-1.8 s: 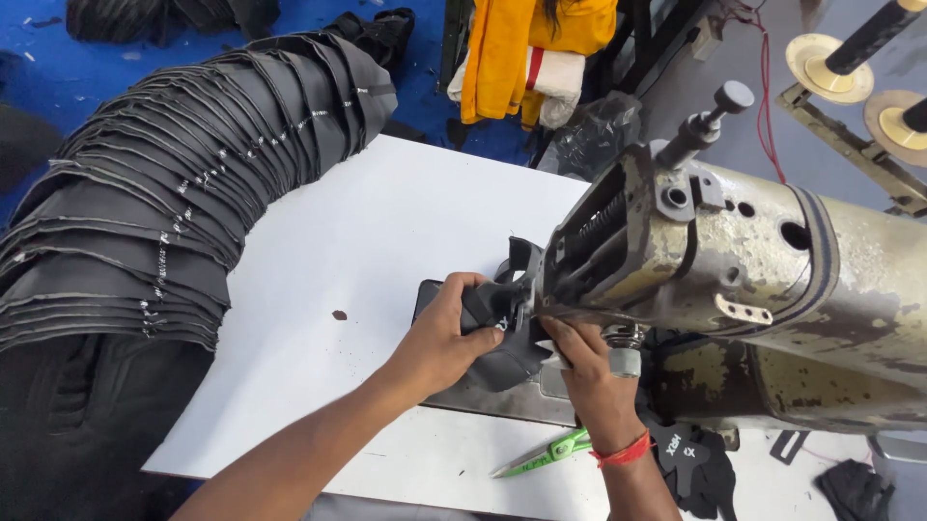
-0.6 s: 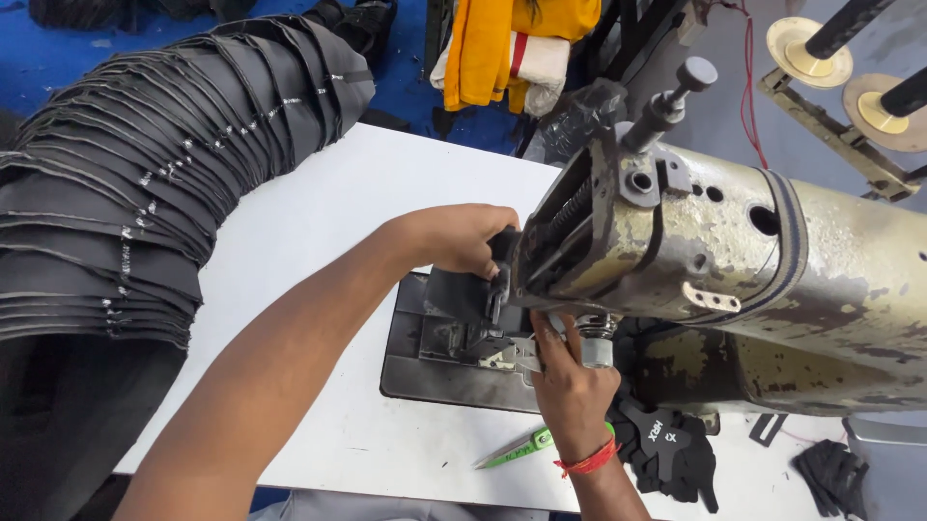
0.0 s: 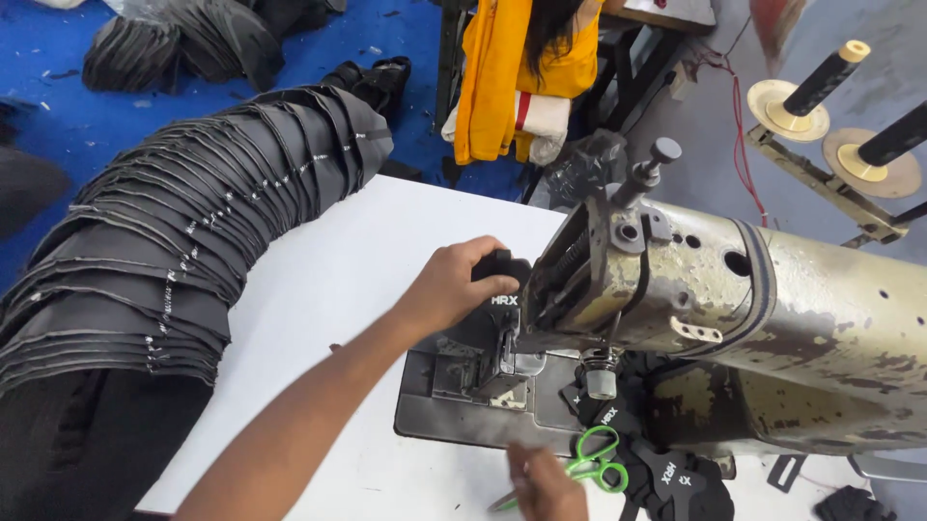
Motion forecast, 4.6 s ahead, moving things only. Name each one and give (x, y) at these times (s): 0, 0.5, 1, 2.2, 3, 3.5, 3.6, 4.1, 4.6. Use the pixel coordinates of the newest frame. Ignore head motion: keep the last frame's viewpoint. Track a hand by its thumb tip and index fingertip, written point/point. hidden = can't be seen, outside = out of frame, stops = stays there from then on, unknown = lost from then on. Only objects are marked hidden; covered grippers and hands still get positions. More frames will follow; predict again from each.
black shoe upper: (87, 441) (87, 441) (87, 441) (87, 441) (87, 441) (87, 441) (87, 441) (87, 441) (113, 448)
black HRX logo patch: hidden hidden hidden hidden (605, 392) (484, 510) (477, 508) (492, 492) (482, 487)
small green thread snips: (515, 468) (501, 513) (500, 511) hidden hidden (535, 498) (533, 499) (548, 478) (544, 471)
left hand: (515, 286)/(505, 265) (482, 243)/(494, 255) (492, 270)/(500, 263) (425, 273)/(430, 273) (419, 439)/(416, 438) (489, 511)/(485, 485) (484, 506)/(479, 496) (131, 421)/(58, 407) (58, 431)/(7, 440)
right hand: (518, 462)/(518, 448) (501, 505)/(498, 482) (504, 504)/(498, 480) (545, 467)/(548, 451) (618, 394)/(628, 379) (495, 493)/(497, 449) (493, 492)/(494, 461) (501, 481)/(511, 464) (506, 484)/(504, 467)

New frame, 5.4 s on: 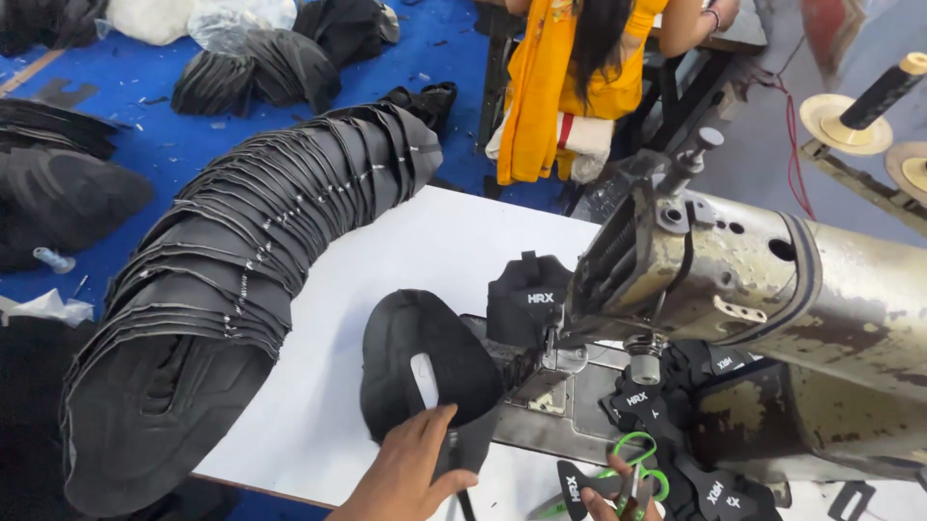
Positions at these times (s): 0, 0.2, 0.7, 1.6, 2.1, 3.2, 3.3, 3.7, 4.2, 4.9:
black shoe upper: (427, 376) (425, 384) (526, 469) (551, 454) (549, 456) (560, 486) (559, 485) (552, 473) (540, 415) (532, 351)
black HRX logo patch: (577, 488) (576, 479) outside (556, 501) (549, 501) (559, 482) (558, 481) (551, 471) (540, 415) (534, 362)
small green thread snips: (633, 495) (635, 496) (682, 520) (635, 492) (641, 494) (649, 464) (649, 462) (634, 445) (616, 394) (600, 336)
left hand: (466, 466)/(445, 400) (448, 461)/(433, 415) (505, 497)/(487, 467) (555, 451)/(554, 445) (559, 467)/(551, 456) (568, 446)/(562, 442) (567, 445)/(560, 441) (554, 434)/(549, 429) (540, 381)/(533, 385) (532, 334)/(518, 345)
right hand: (590, 490)/(609, 466) (595, 486)/(595, 476) outside/(619, 510) (575, 482)/(608, 440) (583, 484)/(607, 458) (580, 479)/(602, 442) (579, 478)/(602, 441) (566, 457)/(599, 433) (554, 413)/(587, 372) (548, 364)/(569, 328)

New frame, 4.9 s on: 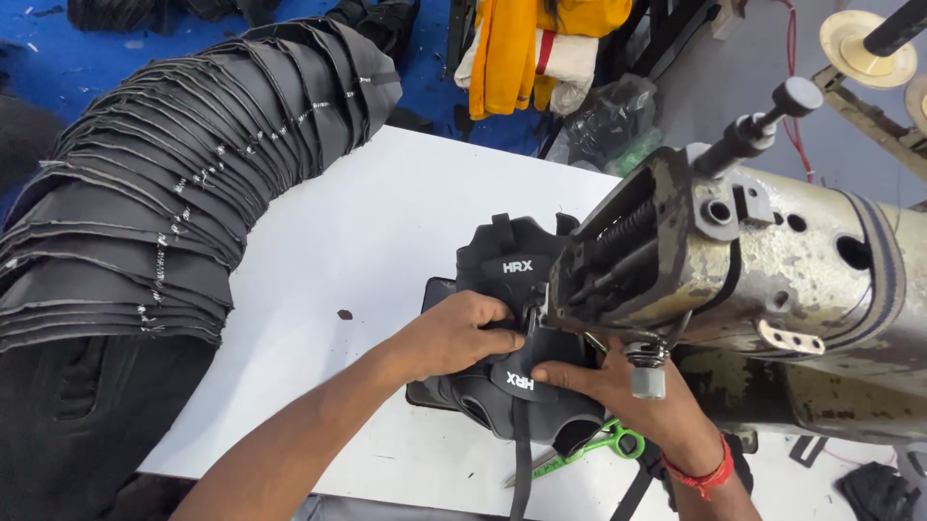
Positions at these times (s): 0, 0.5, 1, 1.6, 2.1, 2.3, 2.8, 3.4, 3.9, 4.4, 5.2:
black shoe upper: (521, 388) (521, 381) (509, 382) (513, 379) (517, 375) (519, 368) (519, 379) (518, 374) (516, 358) (517, 342) (486, 330)
black HRX logo patch: (521, 375) (525, 361) (522, 362) (519, 355) (515, 328) (518, 324) (510, 327) (514, 320) (507, 308) (500, 308) (502, 319)
small green thread snips: (597, 344) hidden hidden hidden (585, 350) (589, 356) (583, 363) (585, 379) hidden hidden (582, 392)
left hand: (518, 344)/(502, 352) (519, 336)/(521, 333) (521, 361)/(518, 346) (515, 350)/(520, 338) (512, 319)/(530, 297) (513, 276)/(521, 246) (522, 350)/(513, 291) (516, 340)/(517, 280) (516, 339)/(505, 284) (504, 332)/(478, 283) (493, 336)/(471, 288)
right hand: (538, 382)/(560, 331) (540, 365)/(557, 333) (554, 367)/(564, 330) (553, 371)/(566, 334) (578, 373)/(561, 337) (583, 379)/(544, 349) (556, 380)/(547, 348) (550, 363)/(583, 343) (576, 346)/(560, 326) (574, 314)/(569, 302) (572, 378)/(566, 344)

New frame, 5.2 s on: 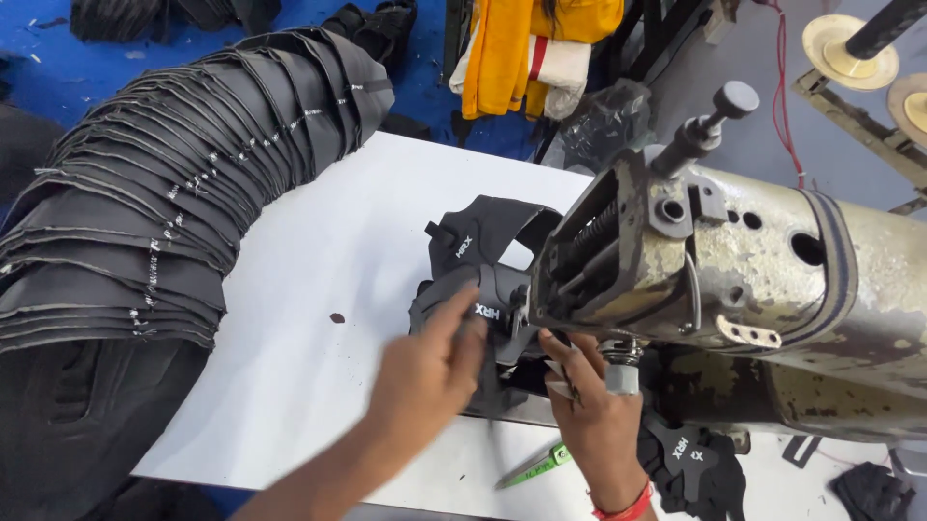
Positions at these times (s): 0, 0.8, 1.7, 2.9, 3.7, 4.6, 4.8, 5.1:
black shoe upper with HRX logo: (487, 236) (441, 284) (426, 276) hidden hidden hidden hidden hidden
black shoe upper: (471, 321) (503, 370) (503, 370) (507, 368) (504, 367) stops
black HRX logo patch: (487, 311) (501, 356) hidden (505, 357) (507, 348) (503, 354) stops
small green thread snips: (565, 382) (589, 403) hidden (607, 375) (580, 368) (573, 362) (574, 364) (595, 365)
left hand: (477, 328)/(456, 281) (406, 333)/(373, 312) (391, 350)/(384, 348) (493, 390)/(493, 325) (495, 352)/(486, 333) (484, 335)/(501, 307) (500, 353)/(506, 307) (498, 354)/(498, 304)
right hand: (556, 369)/(549, 335) (582, 419)/(609, 391) (448, 348)/(485, 346) (583, 368)/(569, 347) (543, 363)/(557, 373) (535, 369)/(535, 359) (533, 369)/(534, 358) (574, 351)/(561, 342)

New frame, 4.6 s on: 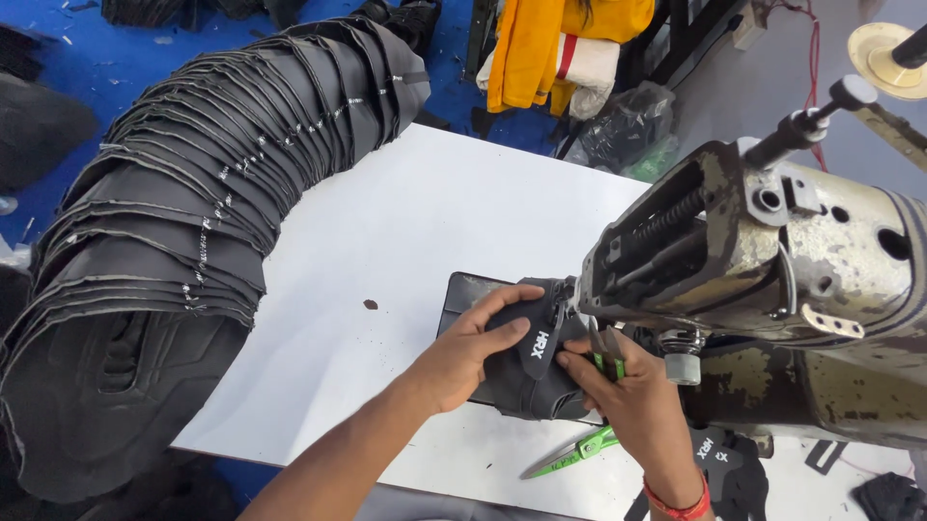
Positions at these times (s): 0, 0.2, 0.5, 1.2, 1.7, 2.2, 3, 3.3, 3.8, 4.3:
black shoe upper: (533, 356) (533, 358) (538, 352) (538, 351) (539, 349) (538, 350) (539, 345) (543, 342) (546, 338) (537, 339)
black HRX logo patch: (542, 344) (542, 348) (543, 345) (542, 341) (543, 342) (544, 342) (543, 338) (547, 332) stops
small green thread snips: (608, 356) (610, 358) (632, 360) (631, 350) (633, 348) (632, 349) (621, 353) (624, 343) stops
left hand: (526, 325)/(540, 299) (541, 343)/(545, 299) (539, 345)/(538, 296) (538, 336)/(539, 297) (543, 342)/(540, 296) (544, 343)/(540, 298) (544, 338)/(544, 297) (546, 330)/(540, 293) (548, 326)/(539, 303) (540, 350)/(546, 303)
right hand: (571, 362)/(570, 352) (568, 361)/(569, 351) (612, 345)/(596, 336) (588, 354)/(581, 341) (593, 350)/(584, 340) (587, 350)/(590, 332) (580, 352)/(585, 322) (583, 338)/(583, 324) (631, 329)/(605, 353) (578, 333)/(589, 338)

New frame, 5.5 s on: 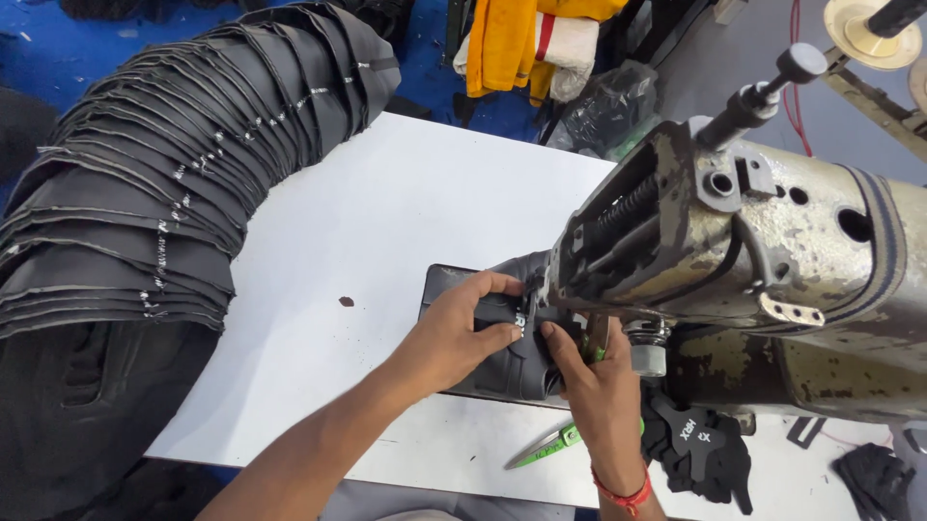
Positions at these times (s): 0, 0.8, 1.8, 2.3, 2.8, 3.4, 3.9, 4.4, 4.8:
black shoe upper: (514, 333) (522, 337) (521, 312) (514, 301) (512, 301) (507, 299) (489, 327) (492, 342) (500, 339)
black HRX logo patch: (521, 321) (524, 312) (523, 293) (519, 278) (515, 281) (514, 277) (501, 319) stops
small green thread snips: (595, 342) (570, 418) (567, 397) (574, 376) (579, 378) (580, 379) (566, 412) (548, 409) (543, 402)
left hand: (516, 331)/(517, 292) (521, 338)/(523, 290) (520, 319)/(521, 267) (519, 314)/(515, 259) (515, 312)/(501, 257) (488, 264)/(465, 245) (495, 380)/(492, 418) (513, 333)/(527, 281) (507, 333)/(530, 292)
right hand: (552, 326)/(560, 319) (524, 397)/(554, 360) (525, 370)/(549, 343) (537, 353)/(554, 320) (541, 352)/(555, 319) (540, 350)/(555, 313) (542, 384)/(550, 340) (550, 368)/(543, 339) (559, 366)/(545, 335)

